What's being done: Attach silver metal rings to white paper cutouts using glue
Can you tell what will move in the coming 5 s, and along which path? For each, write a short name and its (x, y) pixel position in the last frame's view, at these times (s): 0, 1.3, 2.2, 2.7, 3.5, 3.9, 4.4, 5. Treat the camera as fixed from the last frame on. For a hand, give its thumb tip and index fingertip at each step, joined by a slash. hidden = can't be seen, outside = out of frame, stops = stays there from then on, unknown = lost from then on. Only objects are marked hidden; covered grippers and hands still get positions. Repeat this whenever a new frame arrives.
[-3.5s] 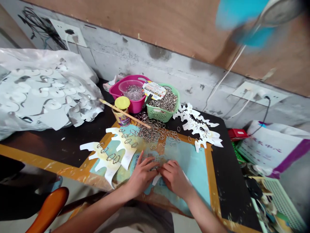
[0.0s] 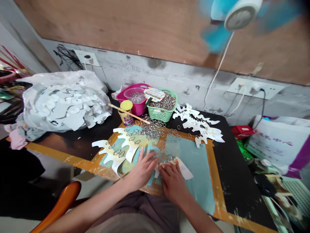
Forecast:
white paper cutout with metal rings: (163, 166) (162, 167) (160, 166) (160, 167) (159, 168) (158, 170) (158, 164) (156, 162)
left hand: (151, 166)/(160, 161) (152, 166)/(157, 168) (154, 165)/(157, 168) (152, 167)/(158, 166) (159, 164)/(156, 169) (159, 161)/(156, 169) (159, 158)/(157, 164) (156, 158)/(158, 162)
right hand: (162, 178)/(156, 166) (162, 171)/(158, 166) (159, 170)/(159, 168) (160, 169)/(159, 166) (163, 164)/(161, 165) (164, 162)/(162, 168) (164, 168)/(162, 159) (161, 159)/(159, 158)

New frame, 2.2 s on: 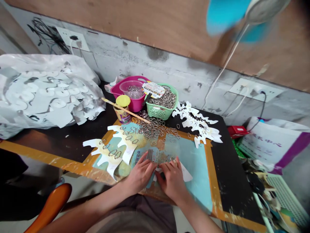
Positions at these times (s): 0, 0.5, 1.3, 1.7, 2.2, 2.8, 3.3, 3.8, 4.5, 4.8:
white paper cutout with metal rings: (160, 168) (160, 169) (159, 171) (161, 176) (161, 170) (158, 168) (158, 165) (157, 161) (159, 159) (159, 156)
left hand: (153, 167)/(156, 170) (152, 169)/(157, 169) (160, 167)/(156, 171) (161, 167)/(157, 173) (162, 164)/(158, 168) (159, 164)/(160, 168) (161, 164)/(160, 169) (160, 159)/(160, 163) (162, 158)/(159, 165) (161, 155)/(157, 162)
right hand: (158, 172)/(159, 170) (160, 170)/(159, 168) (163, 167)/(162, 168) (167, 168)/(165, 174) (168, 174)/(166, 165) (164, 165)/(161, 164) (164, 164)/(163, 165) (165, 165)/(161, 165) (163, 173)/(160, 162) (161, 175)/(158, 163)

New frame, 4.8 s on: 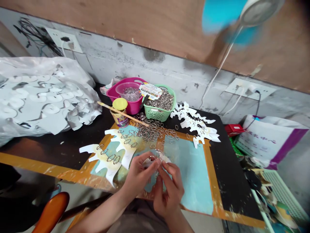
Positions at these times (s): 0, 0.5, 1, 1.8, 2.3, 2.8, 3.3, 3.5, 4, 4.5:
white paper cutout with metal rings: (159, 161) (156, 168) (157, 168) (157, 175) (159, 175) (160, 175) (160, 176) (160, 175) (158, 174) (157, 175)
left hand: (161, 160)/(158, 166) (156, 160)/(154, 164) (158, 159)/(156, 164) (153, 167)/(151, 163) (152, 171)/(158, 169) (155, 170)/(156, 173) (155, 169)/(156, 172) (154, 172)/(156, 175) (151, 183)/(157, 176) (151, 184)/(156, 174)
right hand: (162, 180)/(158, 168) (161, 162)/(163, 168) (165, 164)/(168, 170) (161, 168)/(161, 163) (163, 176)/(161, 171) (162, 176)/(161, 173) (161, 175)/(160, 177) (163, 175)/(160, 178) (161, 183)/(157, 175) (162, 171)/(161, 171)

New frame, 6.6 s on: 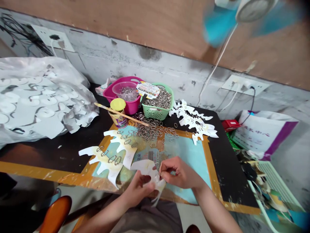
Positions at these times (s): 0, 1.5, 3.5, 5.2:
white paper cutout with metal rings: (154, 177) (153, 172) (153, 162) (150, 162)
right hand: (164, 173)/(168, 179) (159, 170)/(163, 179) (160, 155)/(162, 164) (170, 149)/(168, 159)

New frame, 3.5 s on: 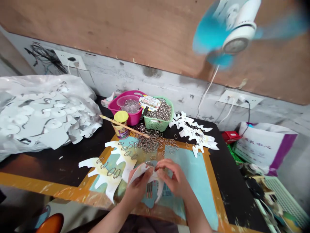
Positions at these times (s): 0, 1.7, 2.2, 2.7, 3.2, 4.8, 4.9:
white paper cutout with metal rings: (153, 175) (150, 175) (150, 180) (150, 180) (154, 179) (154, 172) (154, 169)
left hand: (152, 168)/(151, 173) (158, 177)/(154, 185) (147, 179)/(151, 174) (150, 172)/(147, 174) (152, 170)/(150, 174) unknown
right hand: (160, 167)/(162, 177) (170, 162)/(168, 172) (155, 175)/(159, 184) (156, 175)/(159, 186) (161, 177)/(161, 186) (159, 168)/(158, 176) (158, 166)/(157, 174)

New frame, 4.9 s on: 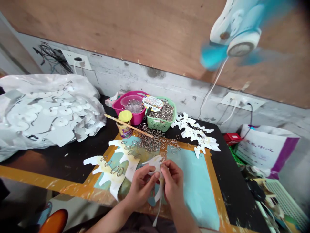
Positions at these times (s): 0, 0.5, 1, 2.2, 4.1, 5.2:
white paper cutout with metal rings: (158, 168) (154, 165) (151, 174) (149, 168) (145, 169) (149, 168)
left hand: (161, 175)/(157, 176) (150, 166)/(149, 166) unknown
right hand: (162, 165)/(161, 173) (157, 163)/(158, 170) (157, 171)/(159, 182) (156, 170)/(152, 155) (150, 165)/(156, 176) (157, 158)/(154, 162)

